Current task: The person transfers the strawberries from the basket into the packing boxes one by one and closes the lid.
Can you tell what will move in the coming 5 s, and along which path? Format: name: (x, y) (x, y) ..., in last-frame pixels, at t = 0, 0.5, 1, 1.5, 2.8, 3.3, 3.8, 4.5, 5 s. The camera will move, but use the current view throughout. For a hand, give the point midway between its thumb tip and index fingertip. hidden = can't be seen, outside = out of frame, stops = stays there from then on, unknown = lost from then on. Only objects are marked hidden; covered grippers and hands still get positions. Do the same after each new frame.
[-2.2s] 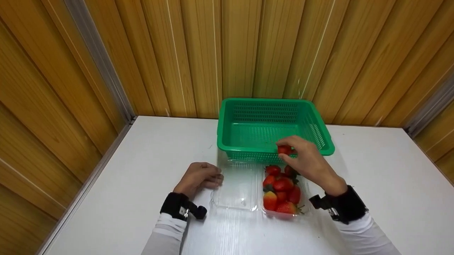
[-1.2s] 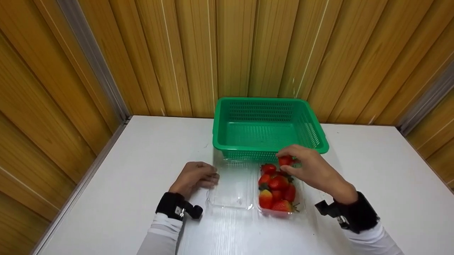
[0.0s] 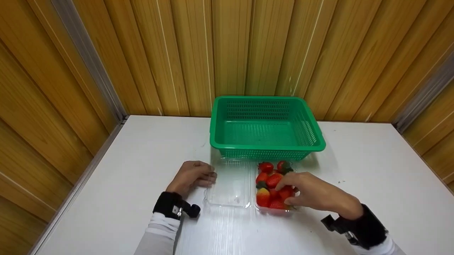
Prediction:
red strawberry: (286, 193) (286, 194) (287, 195) (286, 194) (287, 203) stops
clear plastic clamshell box: (253, 184) (253, 184) (253, 184) (253, 184) (254, 186) (252, 188) (257, 188) (264, 191) (263, 191)
left hand: (217, 173) (217, 173) (217, 173) (217, 173) (216, 173) (216, 171) (224, 162) (242, 172) (242, 175)
right hand: (284, 202) (284, 203) (284, 205) (290, 193) (298, 171) (295, 173) (293, 176) (289, 181) (289, 181)

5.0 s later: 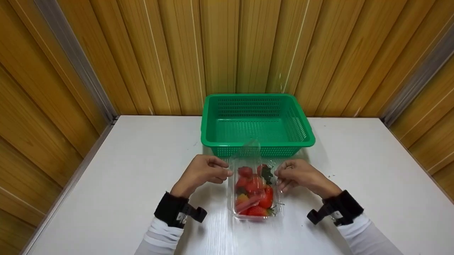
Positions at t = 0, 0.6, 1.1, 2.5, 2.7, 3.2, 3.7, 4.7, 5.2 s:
right hand: (280, 177) (280, 178) (278, 167) (275, 168) (278, 171) (284, 195) (289, 216) (286, 223) (286, 223)

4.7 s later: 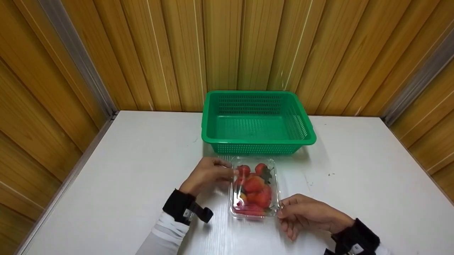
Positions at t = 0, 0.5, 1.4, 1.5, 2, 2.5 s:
clear plastic clamshell box: (255, 188) (255, 188) (253, 193) (252, 193) (252, 187) (252, 179)
left hand: (237, 172) (238, 173) (242, 170) (245, 169) (252, 165) (260, 166)
right hand: (285, 221) (285, 221) (270, 233) (263, 232) (240, 221) (227, 201)

